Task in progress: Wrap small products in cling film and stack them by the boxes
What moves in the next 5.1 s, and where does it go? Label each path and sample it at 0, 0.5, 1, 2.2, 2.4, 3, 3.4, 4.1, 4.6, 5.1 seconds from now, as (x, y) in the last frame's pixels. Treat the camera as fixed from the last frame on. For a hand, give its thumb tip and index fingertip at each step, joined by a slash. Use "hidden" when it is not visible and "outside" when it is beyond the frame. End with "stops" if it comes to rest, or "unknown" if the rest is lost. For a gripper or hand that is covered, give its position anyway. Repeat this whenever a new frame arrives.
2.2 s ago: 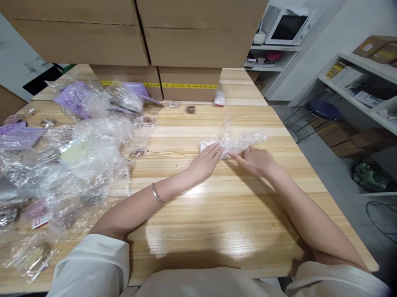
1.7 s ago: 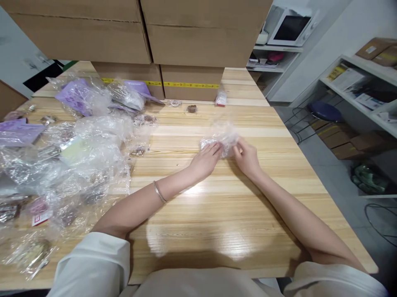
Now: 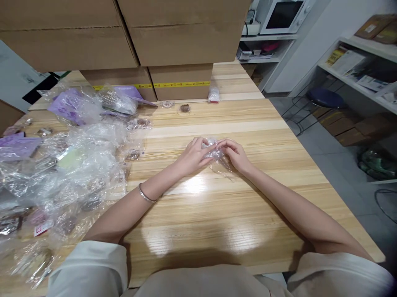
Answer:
cling-film-wrapped bundle: (215, 153) (210, 148) (206, 146) (226, 97) (224, 99) (227, 100) (227, 100) (227, 100) (227, 100) hidden
cling film sheet: hidden hidden hidden hidden hidden (156, 125) (193, 143) (215, 179) (230, 187) (218, 183)
left hand: (214, 159)/(218, 146) (206, 159)/(211, 144) (202, 148)/(205, 150) (182, 137)/(183, 135) (155, 131)/(156, 127) (156, 105)/(157, 107) (185, 113)/(182, 118) (154, 174)/(146, 180) (193, 185)/(193, 192) (189, 180)/(196, 168)
right hand: (222, 147)/(216, 150) (214, 160)/(221, 160) (220, 144)/(225, 133) (227, 101)/(242, 93) (219, 118)/(227, 102) (205, 145)/(201, 137) (213, 139)/(201, 125) (247, 175)/(253, 145) (230, 151)/(220, 154) (244, 130)/(245, 117)

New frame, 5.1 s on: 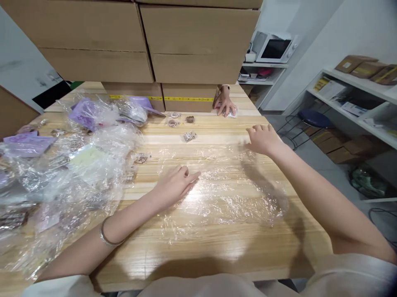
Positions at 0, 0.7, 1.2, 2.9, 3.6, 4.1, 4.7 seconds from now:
cling film sheet: (220, 188) (209, 193) (209, 193) (210, 164) (206, 161) stops
small bagged trinkets: (189, 136) (176, 125) (181, 127) (207, 172) (207, 172) (207, 172) (206, 163)
left hand: (194, 183)/(201, 173) (198, 191)/(200, 168) (192, 189)/(191, 156) (166, 160)/(164, 162) (196, 188)/(198, 163) (171, 170)/(177, 169) (162, 154)/(160, 154)
right hand: (244, 142)/(245, 130) (179, 128)/(180, 123) (179, 131)/(181, 125) (249, 166)/(246, 157) (214, 185)/(213, 159) (234, 176)/(222, 169) (243, 160)/(244, 162)

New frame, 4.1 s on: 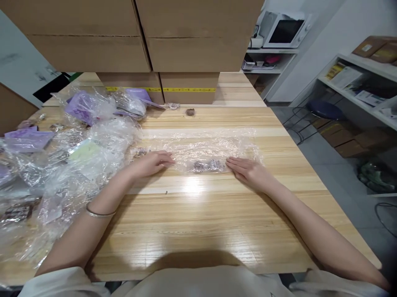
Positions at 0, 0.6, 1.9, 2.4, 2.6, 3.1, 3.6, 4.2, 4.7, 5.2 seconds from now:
cling film sheet: (203, 153) (204, 154) (207, 155) (216, 154) (225, 154) (228, 150) (229, 148) (208, 158) (223, 128) (219, 98)
small bagged trinkets: (208, 166) (207, 158) (204, 154) (204, 154) (204, 154) (218, 152) (221, 151) hidden hidden hidden
left hand: (170, 165)/(176, 164) (161, 149)/(159, 149) (185, 175)/(182, 174) (195, 160)/(189, 151) (213, 166)/(209, 149) (208, 155)/(207, 141) (215, 163)/(218, 152) (205, 166)/(215, 153) (195, 138)/(194, 132) (188, 142)/(190, 139)
right hand: (235, 171)/(223, 164) (245, 155)/(247, 156) (214, 173)/(211, 153) (201, 173)/(196, 159) (207, 182)/(204, 176) (237, 155)/(242, 164) (237, 146)/(230, 151) (217, 168)/(208, 155) (229, 131)/(232, 129) (215, 101)/(223, 94)

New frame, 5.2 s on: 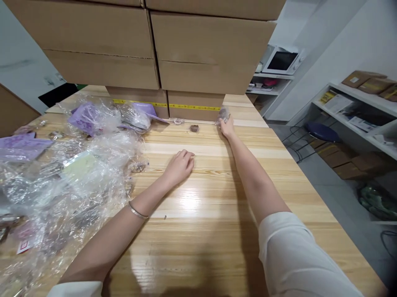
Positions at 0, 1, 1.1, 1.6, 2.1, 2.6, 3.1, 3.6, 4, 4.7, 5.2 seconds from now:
cling film sheet: hidden (226, 163) (213, 167) (226, 178) (213, 172) (217, 191) (208, 197) (208, 197) (208, 197) (208, 197) (212, 199)
small brown packet: (194, 128) (194, 128) (194, 128) (194, 128) (194, 128) (194, 128) (186, 121) (180, 125) (204, 140) (215, 183) (222, 182)
small clear trinket packet: (179, 121) (179, 121) (179, 121) (179, 121) (179, 121) (179, 121) (179, 121) (177, 127) (198, 143) (204, 185) (207, 184)
left hand: (192, 159)/(193, 156) (206, 152)/(205, 155) (201, 141)/(199, 145) (210, 167)/(200, 164) (168, 156)/(163, 162) (199, 217)/(204, 188) (197, 237)/(206, 195) (197, 239)/(205, 196) (194, 245)/(203, 197) (166, 181)/(150, 189) (199, 248)/(194, 231)
right hand: (219, 119)/(228, 113) (217, 161)/(213, 145) (223, 164)/(216, 144) (240, 166)/(234, 166) (265, 180)/(263, 182) (230, 147)/(223, 147) (184, 124)/(187, 119) (178, 132)/(181, 125) (196, 151)/(195, 131) (216, 190)/(209, 174) (231, 248)/(225, 231)

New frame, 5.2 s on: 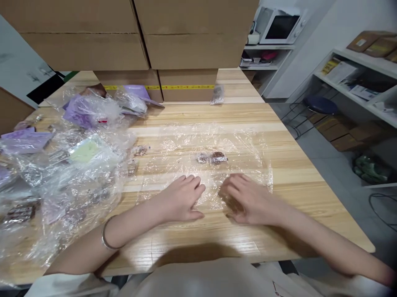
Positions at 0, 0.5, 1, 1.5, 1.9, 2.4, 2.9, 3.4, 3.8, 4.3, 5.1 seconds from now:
cling film sheet: (208, 167) (210, 155) (209, 144) (211, 144) (210, 143) (210, 150) (212, 149) (210, 149) (213, 148) (238, 145) (224, 147)
small brown packet: (218, 157) (218, 157) (218, 157) (218, 157) (221, 154) (220, 153) (219, 153) (223, 150) hidden hidden hidden
small clear trinket packet: (202, 158) (202, 158) (202, 158) (202, 158) (206, 154) (205, 153) (206, 152) (208, 149) hidden hidden hidden
left hand: (200, 209)/(195, 197) (165, 180)/(165, 184) (196, 163)/(202, 151) (187, 162)/(198, 151) (170, 152)/(172, 153) (167, 147)/(164, 147) (168, 158)/(179, 152) (167, 144)/(164, 134) (192, 166)/(184, 170) (218, 166)/(219, 148) (225, 170)/(223, 159)
right hand: (228, 207)/(222, 195) (255, 169)/(249, 170) (247, 140)/(253, 136) (223, 167)/(215, 149) (245, 158)/(235, 154) (251, 151)/(255, 151) (250, 162)/(238, 152) (251, 148)/(252, 141) (209, 167)/(205, 150) (213, 169)/(207, 159) (237, 149)/(228, 143)

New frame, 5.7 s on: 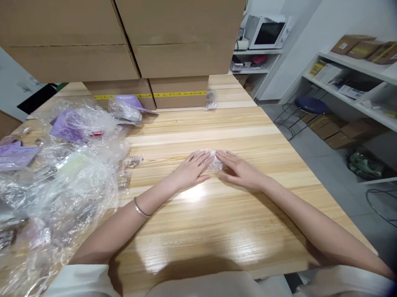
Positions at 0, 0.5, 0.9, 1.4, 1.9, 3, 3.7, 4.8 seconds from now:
cling film sheet: (214, 161) (205, 150) (214, 97) (211, 100) stops
cling film sheet: hidden hidden hidden hidden (118, 127) (128, 133) (208, 151) (226, 165)
flat silver and purple packets: (128, 108) (128, 108) (128, 108) (128, 108) (128, 108) (160, 124) (166, 136) (166, 136)
left hand: (212, 176)/(216, 157) (192, 148)/(193, 140) (183, 143)/(184, 139) (156, 138)/(157, 130) (144, 136)/(145, 125) (151, 139)/(147, 135) (202, 152)/(193, 143) (174, 140)/(171, 141)
right hand: (220, 175)/(212, 156) (218, 154)/(215, 150) (222, 94)/(221, 93) (213, 125)/(222, 118) (213, 143)/(217, 134) (179, 131)/(175, 129) (220, 100)/(217, 110) (240, 143)/(240, 147)

